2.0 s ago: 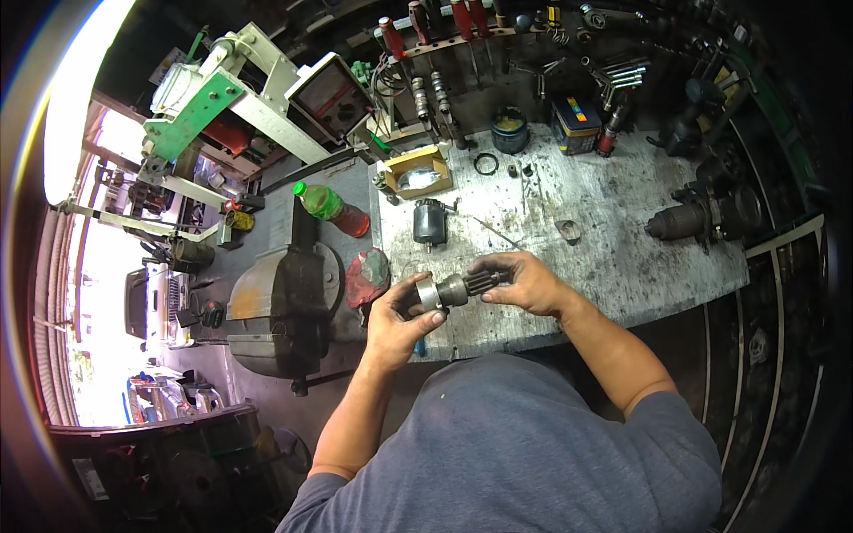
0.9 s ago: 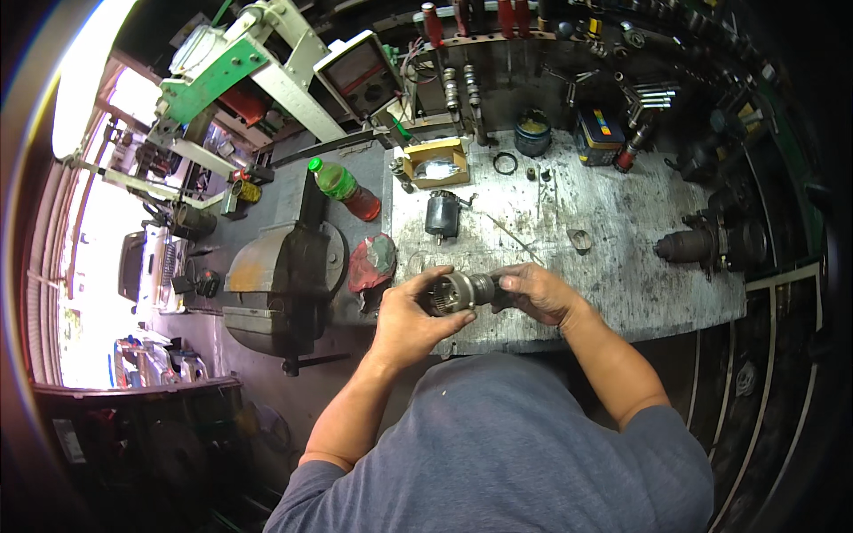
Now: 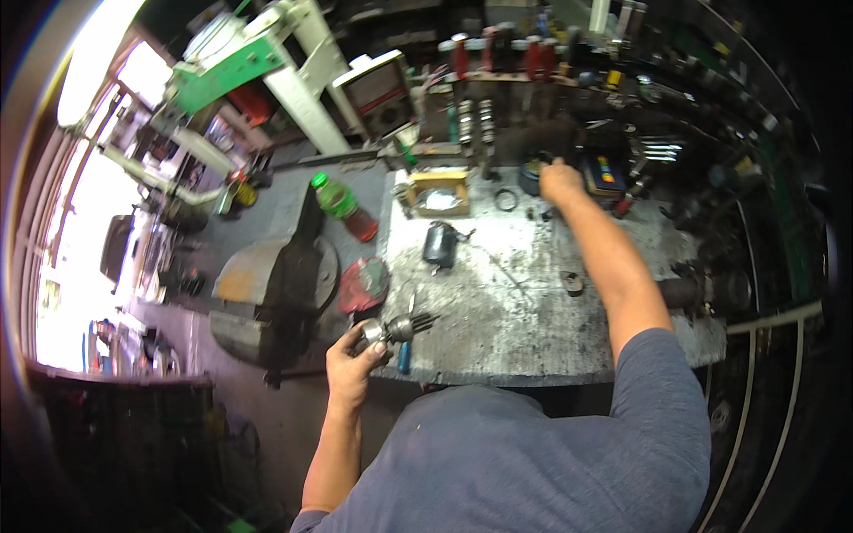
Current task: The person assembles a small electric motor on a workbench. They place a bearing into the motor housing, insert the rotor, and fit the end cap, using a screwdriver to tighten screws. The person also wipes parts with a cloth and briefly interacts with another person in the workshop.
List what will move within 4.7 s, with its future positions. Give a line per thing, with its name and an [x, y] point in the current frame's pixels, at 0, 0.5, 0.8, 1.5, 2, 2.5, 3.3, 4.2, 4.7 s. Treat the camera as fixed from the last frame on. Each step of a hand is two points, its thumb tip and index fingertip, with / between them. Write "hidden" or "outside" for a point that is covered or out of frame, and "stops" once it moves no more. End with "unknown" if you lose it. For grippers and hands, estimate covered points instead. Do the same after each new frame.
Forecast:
steel starter drive pinion shaft: [397, 329] [377, 323] [400, 306] [414, 310] [404, 314] [392, 338] [405, 341] [426, 338] [429, 326]
left hand: [384, 342]/[375, 321] [353, 344]/[355, 323] [371, 323]/[377, 306] [381, 327]/[390, 314] [387, 341]/[380, 312] [400, 361]/[371, 325] [389, 362]/[378, 325] [422, 353]/[411, 313] [417, 336]/[405, 309]
right hand: [547, 182]/[545, 172] [551, 177]/[548, 150] [479, 319]/[462, 286] [477, 333]/[465, 287] [506, 332]/[442, 289] [551, 194]/[551, 166] [515, 244]/[493, 211] [466, 356]/[439, 318] [482, 348]/[462, 335]

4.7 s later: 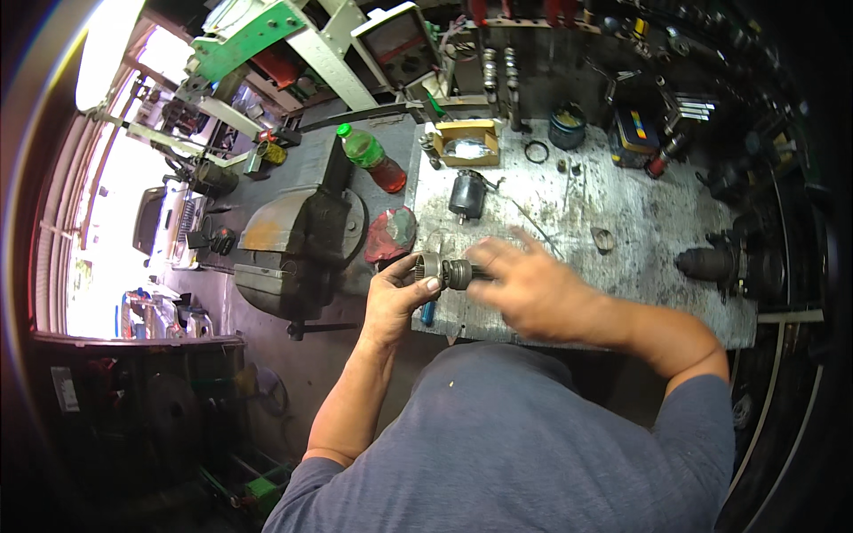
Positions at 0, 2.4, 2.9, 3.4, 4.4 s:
left hand: [437, 281]/[427, 256] [462, 292]/[453, 268] [446, 307]/[434, 255] [457, 313]/[450, 260] [451, 286]/[449, 273]
right hand: [503, 297]/[482, 281] [502, 305]/[482, 289] [521, 304]/[470, 258] [511, 314]/[478, 266] [497, 313]/[467, 293]

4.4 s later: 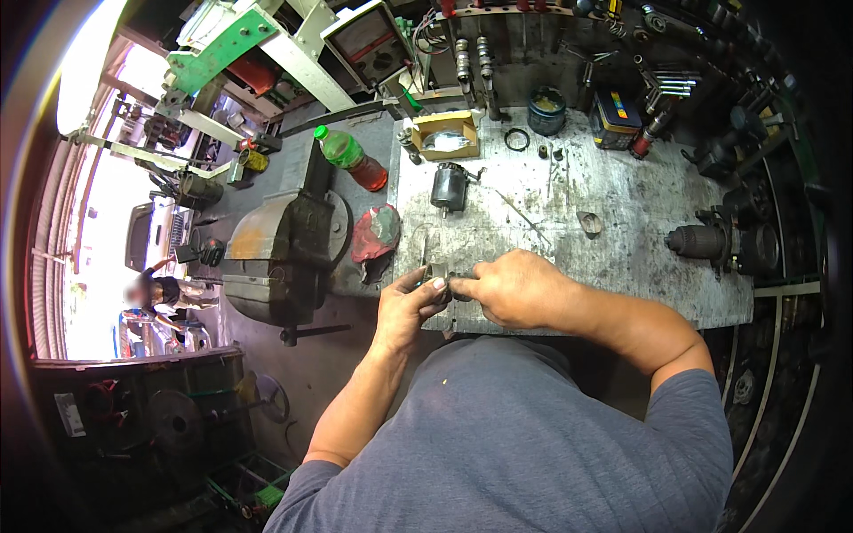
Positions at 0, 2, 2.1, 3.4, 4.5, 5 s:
steel starter drive pinion shaft: [441, 281] [527, 194] [527, 194] [525, 181] stops
red and gray worn pad: [376, 232] [376, 232] [376, 232] [509, 251] [652, 244] [651, 246]
left hand: [437, 281]/[435, 268] [525, 171]/[501, 179] [526, 169]/[501, 177] [491, 267]/[487, 257] [407, 237]/[401, 231] [393, 196]/[389, 196]
right hand: [485, 305]/[453, 287] [590, 327]/[608, 278] [593, 328]/[611, 281] [520, 223]/[492, 230] [612, 273]/[625, 235] [618, 283]/[628, 247]

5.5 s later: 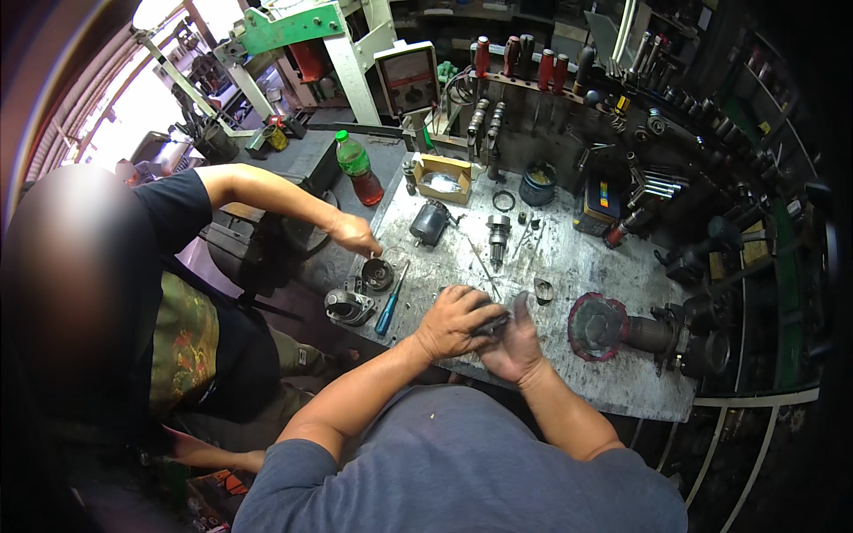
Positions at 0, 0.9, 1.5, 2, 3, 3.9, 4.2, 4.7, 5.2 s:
black and gray dirty rag: [490, 322] [441, 350] [333, 287] [374, 255] [440, 261] [410, 272] [415, 271] [414, 270] [424, 297]
small yellow fork lever: hidden [401, 252] [410, 249] [419, 256] [430, 290] [419, 277] [415, 273] [413, 283] [409, 312]
left hand: [499, 341]/[501, 302] [428, 318]/[430, 329] [286, 274]/[324, 254] [348, 233]/[382, 237] [444, 267]/[439, 275] [415, 266]/[421, 267] [398, 250]/[417, 264] [414, 261]/[417, 267] [429, 289]/[430, 292]
right hand: [528, 292]/[468, 293] [466, 366]/[425, 359] [430, 266]/[416, 250] [434, 278]/[438, 270] [444, 305]/[448, 290] [423, 295]/[418, 302] [431, 294]/[426, 299] [422, 301]/[422, 305] [420, 321]/[422, 319]

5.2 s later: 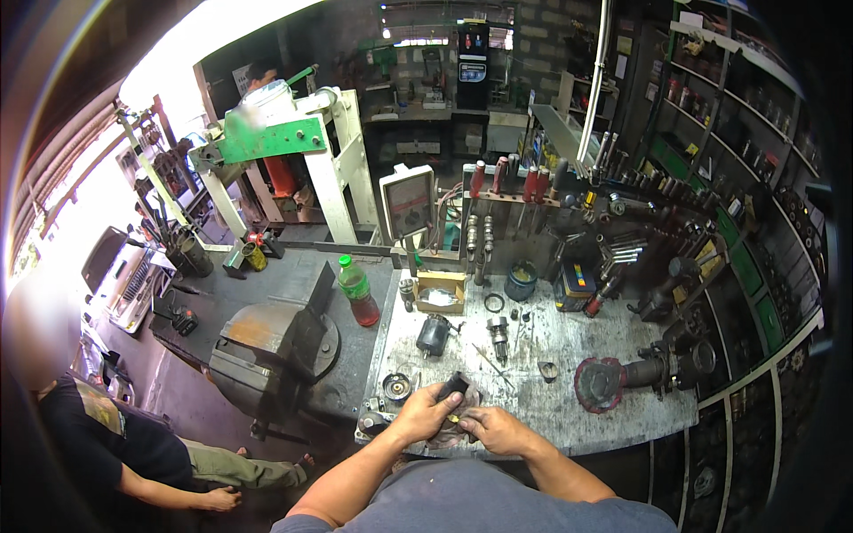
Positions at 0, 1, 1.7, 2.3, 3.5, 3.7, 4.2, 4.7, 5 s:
black and gray dirty rag: [454, 402] [459, 391] [482, 401] [529, 392] [479, 363] [460, 385] [467, 384] [448, 398] [446, 384]
small yellow fork lever: [453, 418] [462, 416] [579, 324] stops
round metal end cap: [396, 386] [396, 386] [396, 386] [418, 356] [453, 366] hidden hidden hidden hidden
left hand: [458, 395]/[455, 397] [459, 391]/[457, 389] [478, 422]/[472, 376] [427, 370]/[421, 357] [445, 365]/[454, 356] [433, 369]/[461, 366] [443, 361]/[465, 364] [393, 369]/[430, 360] [408, 365]/[450, 375]
right hand: [459, 423]/[457, 422] [465, 426]/[463, 428] [486, 385]/[472, 388] [552, 380]/[532, 372] [475, 364]/[476, 350] [462, 380]/[457, 366] [481, 397]/[464, 380] [469, 394]/[439, 387] [464, 403]/[444, 389]

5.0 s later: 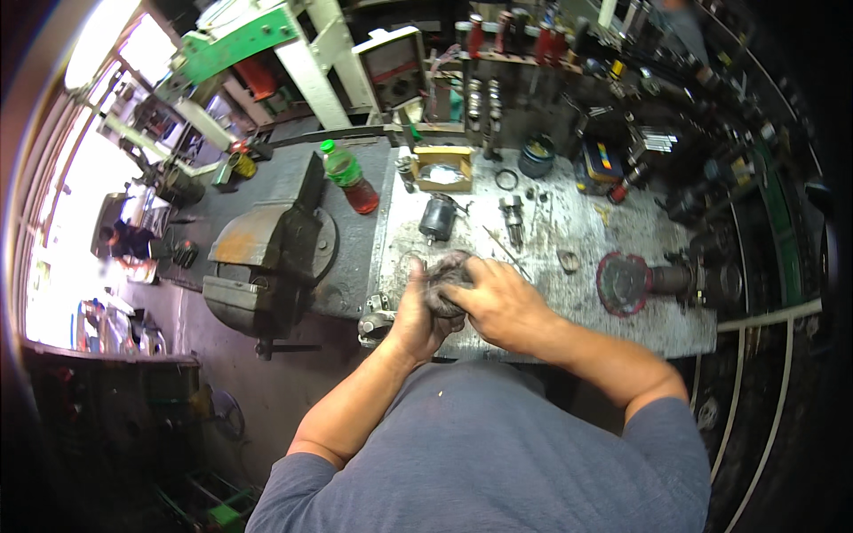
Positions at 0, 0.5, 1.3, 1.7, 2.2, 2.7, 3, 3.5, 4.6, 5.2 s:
black and gray dirty rag: [449, 280] [475, 298] [588, 299] [642, 265] [558, 224] [567, 229] [362, 301] [421, 267] [437, 286] [501, 269]
round metal end cap: hidden [455, 262] [531, 253] [584, 229] stops
silver cast motor housing: [376, 325] [376, 325] [376, 325] [376, 325] [376, 325] [376, 325] [359, 320] [395, 281] hidden [431, 290]
left hand: [405, 258]/[456, 267] [416, 257]/[472, 255] [538, 273]/[521, 232] [580, 254]/[575, 208] [508, 330]/[498, 289] [402, 354]/[348, 336] [402, 321]/[374, 299] [418, 298]/[388, 260] [452, 312]/[424, 261] [437, 326]/[423, 255]
right hand: [472, 303]/[447, 287] [495, 282]/[465, 285] [616, 313]/[576, 275] [641, 274]/[634, 263] [555, 232]/[559, 220] [574, 214]/[561, 207] [370, 311]/[357, 289] [411, 271]/[416, 241] [438, 289]/[440, 257] [498, 263]/[482, 258]

